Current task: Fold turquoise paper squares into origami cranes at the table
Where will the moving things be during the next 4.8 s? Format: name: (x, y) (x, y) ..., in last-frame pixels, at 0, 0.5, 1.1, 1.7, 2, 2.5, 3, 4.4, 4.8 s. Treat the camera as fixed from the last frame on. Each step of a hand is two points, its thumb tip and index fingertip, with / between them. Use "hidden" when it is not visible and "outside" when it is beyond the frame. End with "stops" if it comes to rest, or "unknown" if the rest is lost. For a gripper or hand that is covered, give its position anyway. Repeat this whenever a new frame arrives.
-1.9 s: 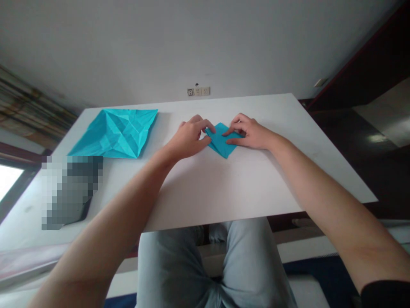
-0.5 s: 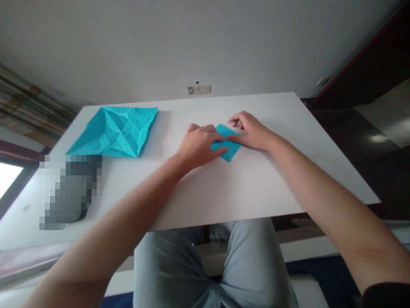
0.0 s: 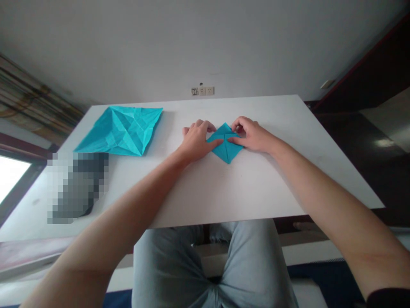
folded turquoise origami paper: (226, 144) (227, 147) (227, 153) (228, 151) (229, 148) (228, 151) (227, 150) (225, 140) (225, 141)
left hand: (219, 140)/(214, 132) (215, 139)/(220, 136) (213, 141)/(224, 142) (216, 147)/(215, 140) (214, 147)/(219, 138) (221, 150)/(219, 140) (214, 149)/(217, 145) (215, 129)/(212, 126) (220, 132)/(217, 131)
right hand: (228, 141)/(233, 131) (228, 140)/(230, 137) (233, 144)/(231, 144) (233, 142)/(236, 139) (230, 136)/(233, 132) (228, 143)/(234, 140) (233, 147)/(235, 141) (228, 152)/(225, 137) (225, 148)/(225, 132)

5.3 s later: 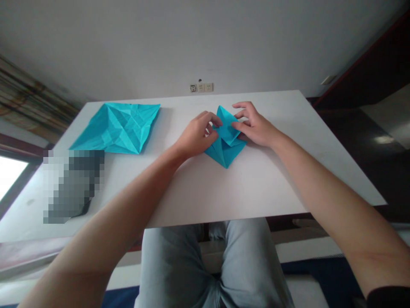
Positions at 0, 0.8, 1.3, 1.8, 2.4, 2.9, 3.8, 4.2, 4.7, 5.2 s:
folded turquoise origami paper: (225, 140) (227, 143) (227, 144) (228, 145) (229, 147) (227, 145) (221, 121) (225, 120) (229, 126) (226, 127)
left hand: (212, 134)/(220, 127) (210, 143)/(230, 139) (219, 142)/(228, 142) (221, 139)/(225, 147) (229, 153)/(236, 135) (229, 151)/(228, 127) (214, 110)/(206, 119) (217, 118)/(207, 115) (219, 121)/(218, 117) (219, 125)/(219, 114)
right hand: (228, 128)/(228, 110) (237, 133)/(232, 131) (238, 136)/(238, 135) (241, 128)/(236, 116) (234, 131)/(231, 118) (234, 134)/(234, 116) (238, 118)/(231, 100) (229, 121)/(227, 122) (235, 117)/(234, 120) (232, 124)/(229, 114)

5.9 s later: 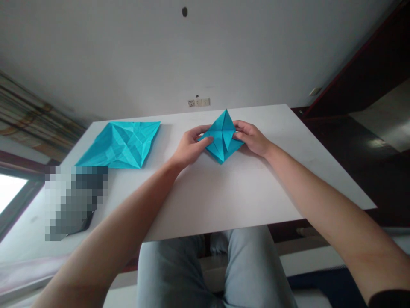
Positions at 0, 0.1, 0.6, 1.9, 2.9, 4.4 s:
folded turquoise origami paper: (223, 139) (223, 138) (220, 142) (214, 147) (222, 144) (221, 145)
left hand: (216, 138)/(216, 130) (216, 134)/(216, 131) (215, 134)/(205, 130) (211, 120)/(218, 141) (212, 143)/(210, 130) (222, 157)/(219, 156)
right hand: (229, 136)/(225, 131) (229, 135)/(225, 131) (225, 136)/(225, 124) (221, 139)/(220, 128) (224, 140)/(227, 128) (225, 147)/(229, 145)

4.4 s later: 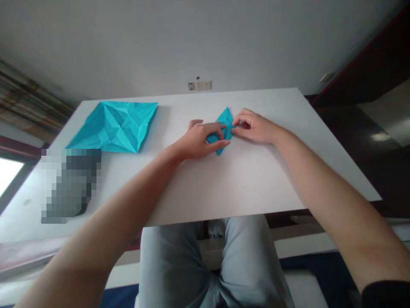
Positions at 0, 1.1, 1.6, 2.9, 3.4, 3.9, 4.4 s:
left hand: (225, 143)/(222, 143) (203, 142)/(220, 128) (211, 135)/(203, 133) (224, 143)/(222, 134) (229, 155)/(222, 132) (231, 155)/(223, 129) (216, 147)/(213, 140)
right hand: (228, 134)/(233, 131) (226, 138)/(224, 133) (226, 141)/(224, 134) (226, 145)/(224, 133) (226, 143)/(226, 131) (224, 138)/(230, 131) (229, 143)/(242, 138)

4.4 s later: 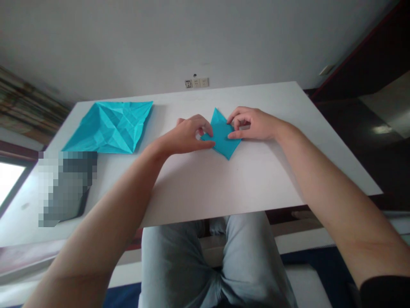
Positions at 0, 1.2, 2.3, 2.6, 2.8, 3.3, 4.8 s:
folded turquoise origami paper: (222, 135) (223, 136) (223, 127) (222, 127) (222, 127) (219, 128) (219, 146)
left hand: (214, 145)/(210, 138) (214, 137)/(211, 133) (209, 125)/(216, 116) (214, 132)/(218, 113) (219, 136)/(217, 111) (230, 139)/(219, 110) (221, 136)/(223, 134)
right hand: (226, 141)/(239, 135) (230, 149)/(227, 132) (225, 120)/(228, 123) (227, 121)/(225, 114) (227, 116)/(225, 114) (225, 130)/(222, 114) (230, 121)/(229, 120)

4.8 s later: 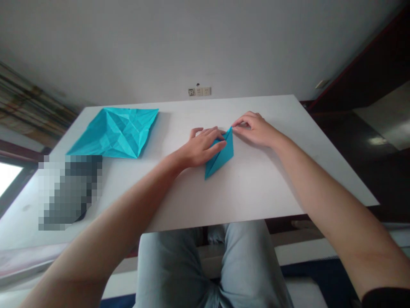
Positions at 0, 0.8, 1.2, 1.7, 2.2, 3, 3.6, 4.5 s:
folded turquoise origami paper: (220, 153) (221, 153) (221, 151) (221, 151) (222, 151) (221, 156) (219, 156) (208, 169)
left hand: (223, 143)/(224, 142) (226, 158)/(230, 133) (227, 159)/(227, 130) (226, 161)/(226, 131) (227, 160)/(227, 130) (227, 145)/(218, 147) (232, 141)/(224, 143) (233, 147)/(223, 158)
right hand: (232, 129)/(231, 128) (230, 129)/(231, 130) (231, 135)/(235, 135) (230, 132)/(232, 130) (233, 131)/(231, 127) (233, 132)/(235, 128) (229, 136)/(237, 130) (235, 147)/(236, 140)

